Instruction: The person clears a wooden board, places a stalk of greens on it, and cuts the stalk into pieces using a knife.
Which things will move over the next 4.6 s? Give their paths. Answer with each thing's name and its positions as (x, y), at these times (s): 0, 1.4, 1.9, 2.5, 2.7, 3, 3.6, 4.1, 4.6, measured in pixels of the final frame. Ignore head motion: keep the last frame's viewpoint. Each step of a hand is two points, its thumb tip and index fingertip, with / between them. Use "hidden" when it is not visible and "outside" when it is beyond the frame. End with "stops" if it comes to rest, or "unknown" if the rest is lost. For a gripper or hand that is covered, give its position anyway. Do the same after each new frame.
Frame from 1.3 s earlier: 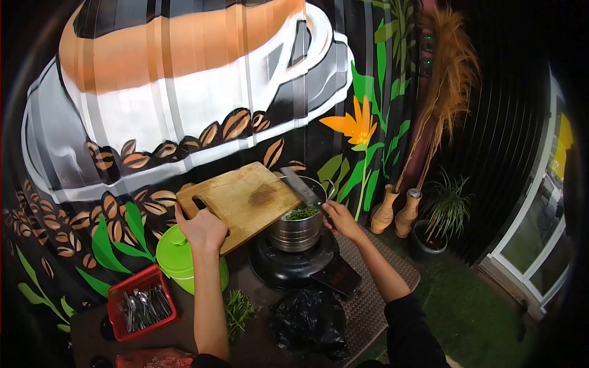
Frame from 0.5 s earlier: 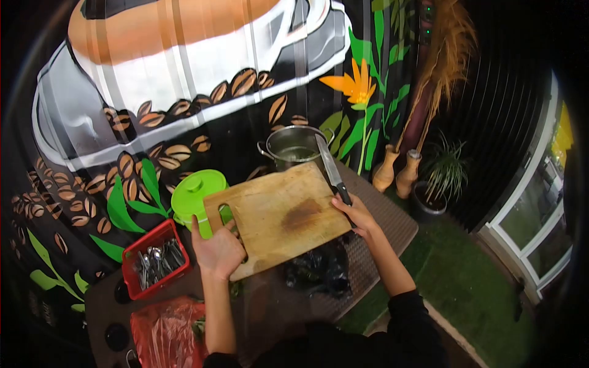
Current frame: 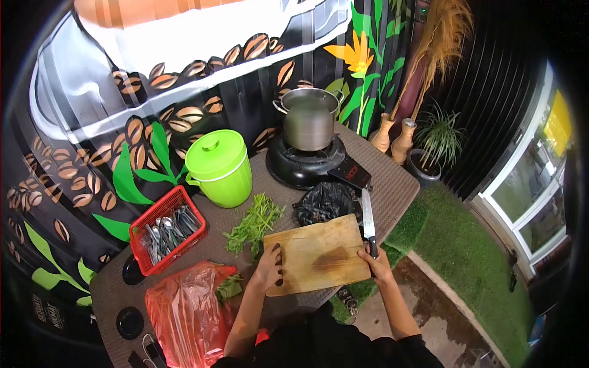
wooden cutting board: (316, 256) (299, 266) stops
black-handled kitchen knife: (369, 225) (344, 265) (357, 263) (337, 260) (335, 260) (341, 246) (341, 241) (337, 246) (334, 245)
thin stalk of greens: hidden (307, 248) (315, 256) (312, 270) (310, 272) (318, 260) (328, 265) (321, 270) (320, 268)
left hand: (270, 239)/(283, 246) (300, 231)/(299, 227) (312, 237)/(315, 234) (309, 253)/(310, 250) (311, 255)/(310, 252) (315, 242)/(314, 240) (326, 250)/(326, 246) (332, 254)/(334, 249) (330, 254)/(332, 250)
right hand: (359, 250)/(368, 251) (334, 283)/(339, 283) (356, 279)/(349, 280) (326, 276)/(339, 275) (328, 278)/(340, 275) (337, 261)/(346, 258) (339, 258)/(337, 262) (344, 264)/(345, 258) (343, 260)/(346, 255)

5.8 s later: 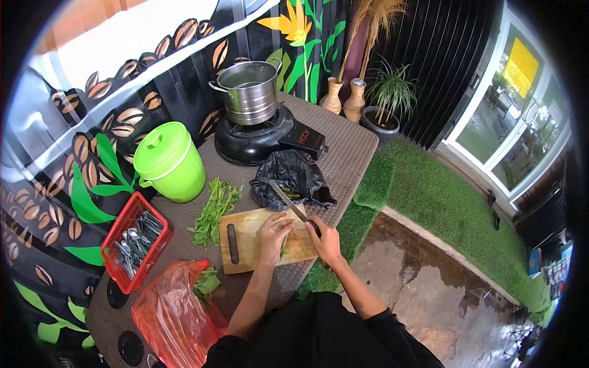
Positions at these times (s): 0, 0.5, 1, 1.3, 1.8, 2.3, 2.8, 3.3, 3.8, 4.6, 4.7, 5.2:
black-handled kitchen knife: (295, 210) (296, 204) (290, 203) (293, 198) (288, 199) (308, 207) (294, 210) (307, 210) (310, 204) (309, 211) (303, 213) (301, 213)
thin stalk of greens: (286, 236) (284, 239) (280, 239) (278, 236) (282, 227) (281, 234) (281, 226) (297, 224) (293, 221) (290, 214) stops
left hand: (293, 223)/(286, 211) (288, 219)/(284, 212) (284, 217)/(281, 211) (276, 207)/(274, 210) (276, 198)/(278, 206) (274, 206)/(277, 209) (268, 208)/(274, 200) (290, 218)/(292, 210) (290, 217)/(290, 214) (289, 213)/(288, 206) stops
right hand: (308, 222)/(310, 216) (307, 217)/(309, 212) (302, 215)/(305, 211) (302, 208)/(304, 205) (295, 202)/(293, 205) (313, 214)/(312, 215) (291, 231)/(295, 229) (301, 229)/(304, 230) (307, 226)/(308, 225) (325, 227)/(317, 229) (319, 229)/(312, 230) (316, 229)/(310, 229)

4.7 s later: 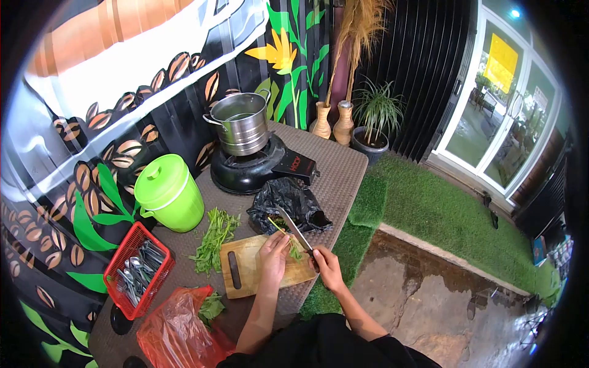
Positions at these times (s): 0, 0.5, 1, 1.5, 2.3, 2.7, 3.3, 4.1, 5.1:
black-handled kitchen knife: (299, 236) (298, 236) (295, 241) (292, 240) (281, 220) (295, 220) (298, 229) (300, 231) (296, 239)
thin stalk of greens: (286, 236) (287, 235) (292, 239) (292, 242) (272, 241) (286, 238) (289, 242) (289, 252) (289, 251)
left hand: (286, 236)/(284, 229) (288, 237)/(286, 229) (288, 240)/(289, 234) (288, 241)/(288, 235) (271, 238)/(271, 235) (281, 235)/(282, 232) (282, 235)/(284, 230) (294, 243)/(293, 237) (297, 247)/(288, 235)
right hand: (315, 249)/(309, 251) (312, 249)/(307, 250) (308, 251)/(305, 240) (306, 249)/(301, 240) (287, 219)/(285, 218) (297, 236)/(299, 240) (306, 242)/(303, 246) (315, 240)/(307, 250) (312, 250)/(302, 246)

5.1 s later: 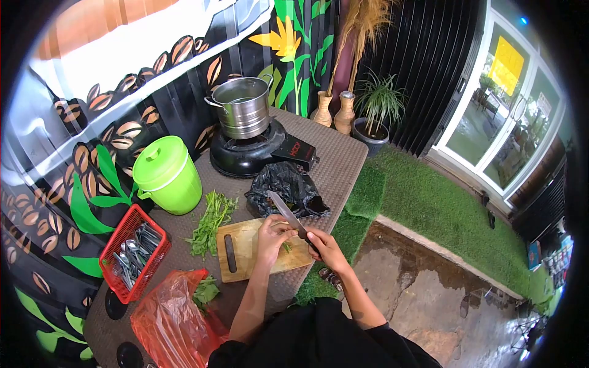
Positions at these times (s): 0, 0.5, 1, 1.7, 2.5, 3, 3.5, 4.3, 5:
thin stalk of greens: (286, 234) (291, 228) (292, 229) (294, 229) (297, 235) stops
left hand: (295, 230)/(286, 218) (294, 231)/(291, 223) (296, 227)/(296, 225) (293, 229)/(293, 224) (297, 233)/(298, 228) (297, 239)/(298, 234) (298, 243)/(299, 237) (290, 235)/(293, 230) (293, 230)/(296, 232)

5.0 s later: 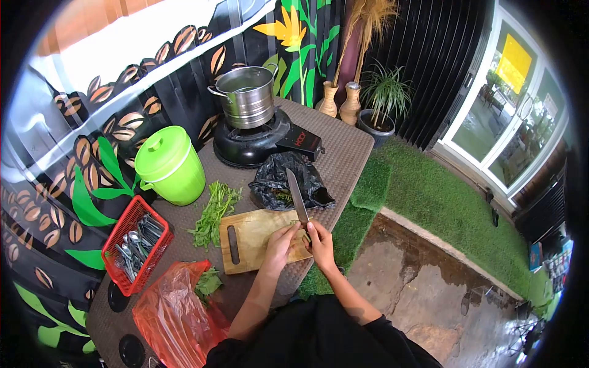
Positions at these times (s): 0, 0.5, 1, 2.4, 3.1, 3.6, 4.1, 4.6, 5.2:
black-handled kitchen knife: (301, 208) (324, 202) (274, 227) (309, 213) (296, 225) (293, 225) (283, 232) (296, 220) (298, 218)
thin stalk of greens: (304, 231) (318, 216) (268, 245) (294, 241) (289, 234) (289, 235) (275, 227) (278, 233) (280, 232)
left hand: (297, 222)/(300, 224) (260, 229)/(263, 232) (254, 235)/(248, 226) (292, 231)/(294, 230) (285, 225)/(285, 222) (286, 227)/(286, 222) (275, 225)/(275, 222) (278, 224)/(277, 221) (285, 225)/(280, 220)
right hand: (309, 222)/(302, 223) (330, 211)/(320, 214) (284, 231)/(280, 229) (304, 230)/(305, 236) (308, 233)/(303, 246) (303, 235)/(298, 243) (296, 236)/(293, 248) (308, 229)/(300, 233) (309, 230)/(300, 235)

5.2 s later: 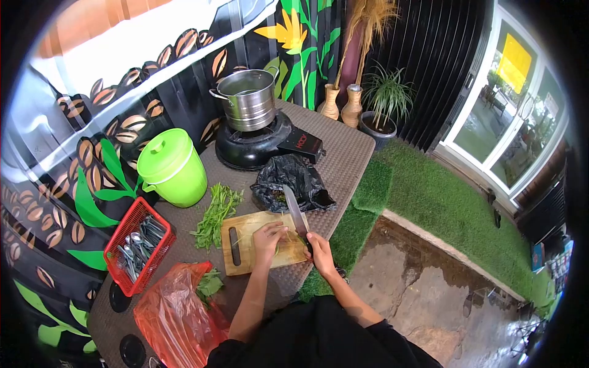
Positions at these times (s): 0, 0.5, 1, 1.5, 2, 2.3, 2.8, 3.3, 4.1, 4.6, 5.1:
black-handled kitchen knife: (298, 220) (293, 225) (292, 227) (291, 231) (290, 233) (291, 227) (289, 233) (295, 234) (289, 230) (292, 227) (289, 222)
thin stalk of greens: (281, 234) (287, 230) (294, 233) (298, 238) (294, 240) (278, 237) (273, 241) (278, 241) (279, 241) (283, 241) (279, 237)
left hand: (285, 226)/(281, 222) (283, 225)/(283, 223) (283, 228)/(287, 227) (285, 231)/(290, 231) (282, 231)/(284, 231) (273, 227)/(275, 227) (271, 233)/(269, 229) (269, 231)/(265, 224) (276, 233)/(271, 226) (285, 240)/(282, 232) (274, 229)/(274, 225)
right hand: (309, 231)/(301, 236) (307, 235)/(303, 241) (304, 236)/(300, 247) (303, 240)/(304, 246) (299, 241)/(300, 243) (299, 235)/(301, 238) (296, 233)/(286, 244) (306, 238)/(304, 249) (301, 238)/(297, 247) (303, 232)/(301, 250) (299, 233)/(298, 241)

